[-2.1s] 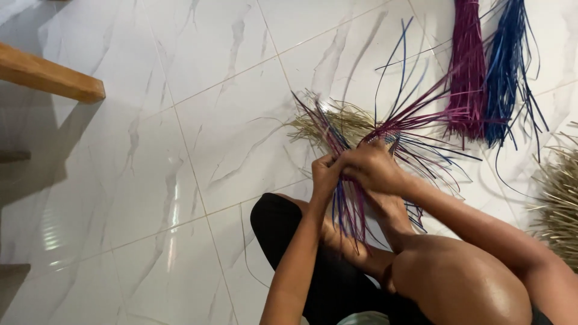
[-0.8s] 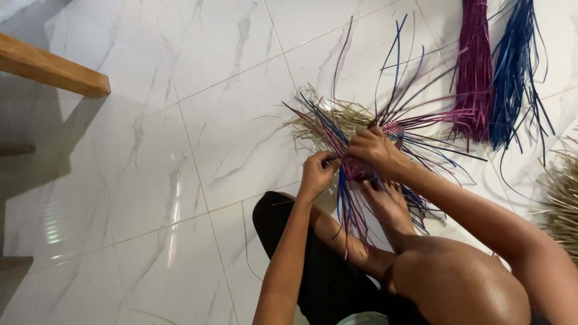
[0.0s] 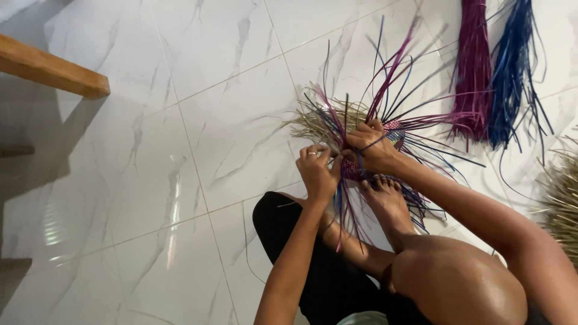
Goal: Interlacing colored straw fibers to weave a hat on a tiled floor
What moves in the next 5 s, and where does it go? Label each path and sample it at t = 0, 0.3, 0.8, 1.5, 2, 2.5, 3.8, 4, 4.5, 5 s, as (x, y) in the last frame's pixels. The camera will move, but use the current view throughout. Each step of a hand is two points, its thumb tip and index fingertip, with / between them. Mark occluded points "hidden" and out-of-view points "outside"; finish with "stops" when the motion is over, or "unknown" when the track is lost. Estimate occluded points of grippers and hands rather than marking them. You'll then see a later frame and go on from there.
left hand: (342, 158)/(335, 158) (341, 156)/(341, 155) (345, 159)/(344, 156) (346, 157)/(347, 156) (348, 158)/(348, 157) (348, 156)/(348, 160) (353, 156)/(346, 158) (352, 156)/(344, 159) (342, 158)/(339, 162) (342, 166)/(337, 163)
right hand: (341, 153)/(352, 148) (341, 152)/(351, 145) (349, 150)/(353, 149) (347, 153)/(357, 149) (349, 150)/(357, 146) (359, 160)/(362, 162) (358, 155)/(357, 155) (353, 155)/(352, 151) (334, 181)/(327, 178) (353, 167)/(356, 166)

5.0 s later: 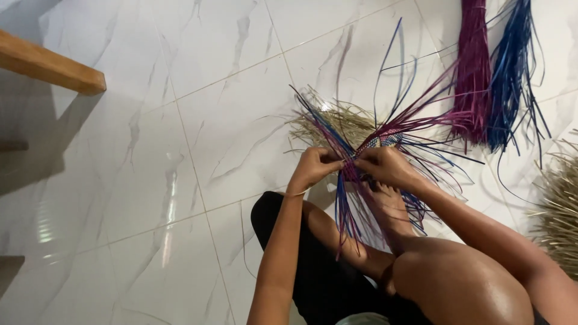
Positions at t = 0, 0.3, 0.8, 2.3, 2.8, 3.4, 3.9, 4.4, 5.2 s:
left hand: (344, 166)/(339, 162) (306, 158)/(297, 144) (336, 144)/(318, 135) (339, 158)/(340, 158) (339, 157)/(339, 155) (344, 158)/(345, 154) (346, 159)/(346, 155) (348, 157)/(345, 157) (349, 155)/(348, 153)
right hand: (355, 167)/(358, 167) (355, 164)/(358, 163) (354, 164)/(357, 163) (345, 162)/(351, 162) (340, 155)/(349, 146) (343, 148)/(353, 147) (348, 150)/(354, 152) (353, 153)/(356, 156) (350, 144)/(354, 145)

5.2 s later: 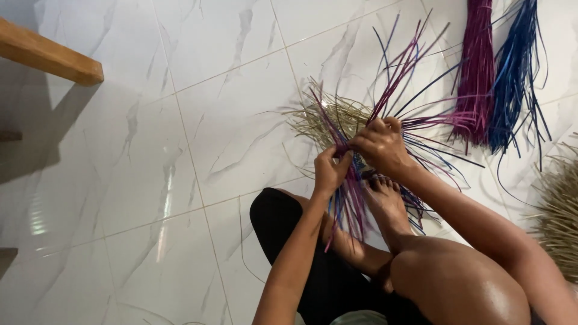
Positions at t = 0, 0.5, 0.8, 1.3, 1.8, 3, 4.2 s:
right hand: (350, 142)/(354, 144) (350, 149)/(356, 143) (356, 155)/(362, 159) (361, 153)/(359, 151) (353, 148)/(355, 146) (321, 190)/(323, 190) (359, 161)/(361, 158)

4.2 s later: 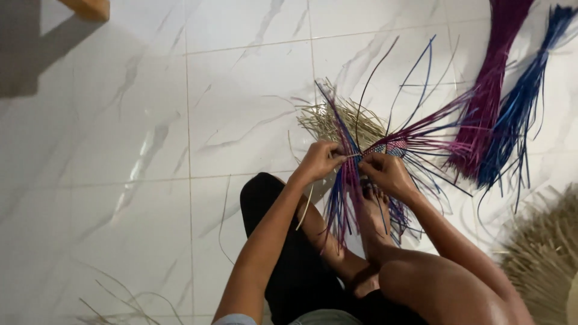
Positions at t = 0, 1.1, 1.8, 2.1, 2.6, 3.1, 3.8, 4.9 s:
partly woven multicolored straw hat: (372, 160) (359, 153) (356, 152) (355, 151) (354, 152) (356, 151) stops
left hand: (345, 162)/(343, 157) (344, 149)/(343, 149) (342, 147)/(339, 145) (342, 146)/(345, 142) (342, 147)/(343, 144) (347, 146)/(345, 144) (346, 145)/(347, 147) (349, 145)/(349, 150)
right hand: (359, 168)/(361, 166) (348, 149)/(359, 147) (346, 144)/(350, 141) (346, 143)/(350, 143) (346, 143)/(353, 139) (351, 140)/(353, 136) (352, 146)/(354, 148) (355, 145)/(357, 142)

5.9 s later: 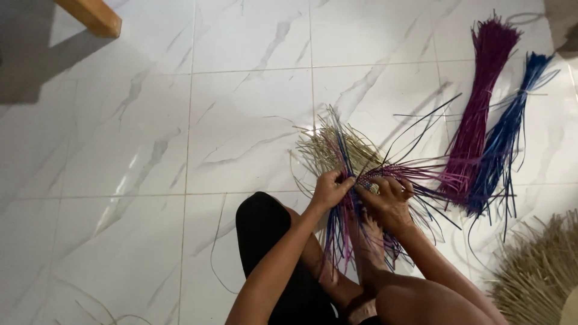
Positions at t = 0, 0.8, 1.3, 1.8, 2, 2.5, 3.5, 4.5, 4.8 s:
partly woven multicolored straw hat: (366, 185) (370, 191) (368, 187) (373, 184) stops
left hand: (355, 179)/(348, 186) (357, 190)/(355, 198) (353, 190)/(348, 192) (358, 192)/(353, 193) (361, 191)/(356, 194) (359, 193)/(354, 192) (365, 196)/(354, 193) (363, 197)/(357, 194) (360, 189)/(357, 186)
right hand: (362, 192)/(359, 189) (349, 190)/(376, 189) (373, 165)/(384, 140) (357, 181)/(365, 176) (372, 186)/(387, 176) (369, 191)/(370, 189) (368, 192)/(369, 185) (326, 222)/(326, 221) (371, 189)/(370, 187)

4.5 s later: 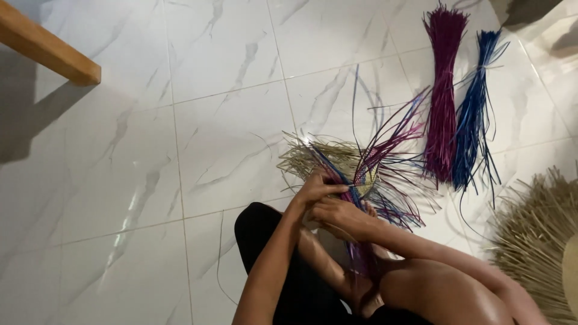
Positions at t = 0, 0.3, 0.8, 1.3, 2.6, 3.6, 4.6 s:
partly woven multicolored straw hat: (359, 183) (358, 180) (359, 179) (357, 180) (360, 177) (357, 182) (344, 172)
left hand: (349, 191)/(343, 189) (346, 184)/(342, 182) (344, 184)/(342, 182) (346, 183)/(341, 183) (350, 179)/(342, 188) (342, 185)/(336, 183) (329, 176)/(329, 173)
right hand: (315, 222)/(314, 221) (355, 182)/(355, 181) (356, 186)/(356, 186) (353, 191)/(353, 185) (354, 190)/(354, 188) (360, 187)/(359, 187) (341, 182)/(333, 173)

